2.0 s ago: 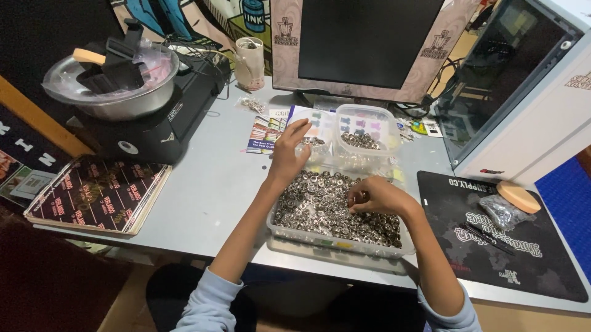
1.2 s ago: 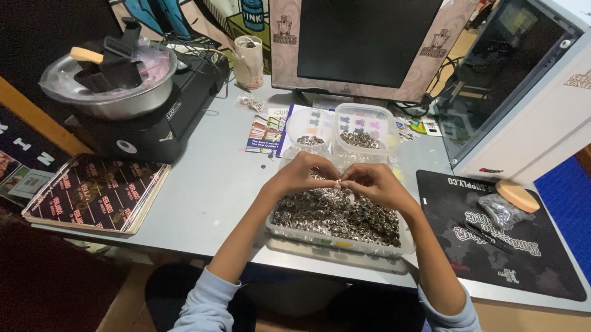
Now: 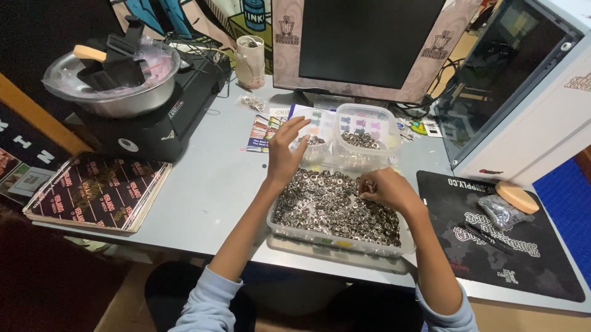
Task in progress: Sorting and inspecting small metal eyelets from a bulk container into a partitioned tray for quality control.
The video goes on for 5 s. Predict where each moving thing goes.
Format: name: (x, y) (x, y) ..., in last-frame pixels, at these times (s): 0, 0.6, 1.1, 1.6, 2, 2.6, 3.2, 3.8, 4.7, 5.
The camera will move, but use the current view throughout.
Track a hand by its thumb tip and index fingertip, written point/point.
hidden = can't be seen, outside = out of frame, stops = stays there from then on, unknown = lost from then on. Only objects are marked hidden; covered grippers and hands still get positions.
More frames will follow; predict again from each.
small metal eyelet: (361, 196) (359, 172) hidden hidden hidden hidden hidden hidden hidden hidden
small metal eyelet: hidden hidden hidden hidden hidden (338, 184) (339, 180) (333, 168) (328, 155) hidden
left hand: (307, 136)/(310, 120) (323, 153)/(328, 149) (323, 158)/(330, 153) (324, 160)/(330, 155) (324, 161)/(330, 157) (332, 182)/(336, 175) (337, 184)/(339, 175) (335, 171)/(332, 166) (326, 158)/(329, 150) (312, 144)/(319, 133)
right hand: (363, 199)/(359, 191) (361, 175)/(358, 168) (373, 160)/(377, 133) (366, 207)/(362, 195) (351, 230)/(349, 217) (341, 191)/(338, 190) (345, 185)/(341, 181) (346, 178)/(343, 174) (356, 193)/(352, 190) (351, 187)/(349, 188)

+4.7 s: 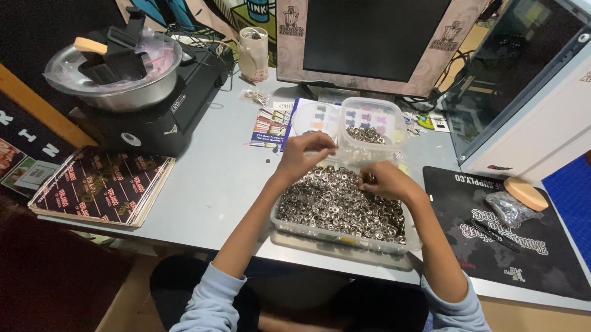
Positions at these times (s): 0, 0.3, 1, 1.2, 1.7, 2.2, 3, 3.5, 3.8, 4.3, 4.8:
small metal eyelet: hidden (354, 180) (346, 171) (343, 167) (335, 154) hidden hidden hidden hidden hidden hidden
small metal eyelet: hidden hidden hidden hidden hidden (353, 193) (346, 178) hidden hidden hidden hidden
small metal eyelet: hidden hidden hidden hidden hidden hidden hidden hidden hidden (355, 199) (354, 174)
left hand: (331, 153)/(334, 145) (316, 139)/(324, 128) (341, 176)/(343, 168) (340, 169)/(340, 162) (336, 157)/(336, 150) (320, 136)/(322, 127) (342, 181)/(348, 169) (335, 210)/(341, 199) (329, 222)/(339, 211) (326, 189)/(330, 183) (334, 180)/(337, 175)
right hand: (361, 189)/(357, 186) (356, 182)/(354, 183) (351, 177)/(349, 170) (351, 174)/(347, 168) (356, 177)/(351, 174) (354, 195)/(349, 189) (348, 183)/(345, 178) (372, 145)/(376, 123) (366, 153)/(367, 137) (358, 201)/(353, 192) (354, 176)/(347, 170)

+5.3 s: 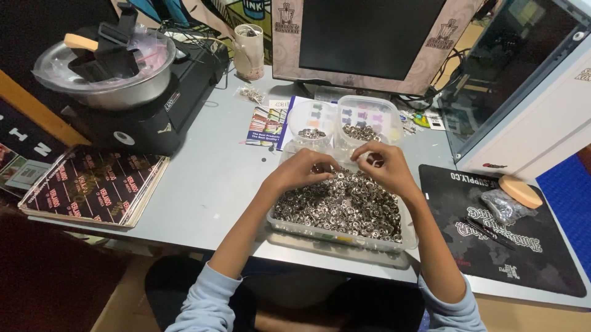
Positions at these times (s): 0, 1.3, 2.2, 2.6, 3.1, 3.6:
small metal eyelet: (333, 172) (333, 156) hidden hidden hidden hidden
small metal eyelet: hidden (355, 183) (342, 172) (338, 168) hidden hidden
left hand: (333, 178)/(339, 171) (332, 160)/(336, 155) (338, 177)/(342, 166) (337, 172)/(336, 166) (322, 143)/(325, 137) (321, 146)/(329, 133)
right hand: (358, 161)/(352, 157) (358, 187)/(352, 182) (348, 175)/(345, 170) (346, 175)/(339, 170) (343, 204)/(337, 197) (347, 203)/(341, 198)

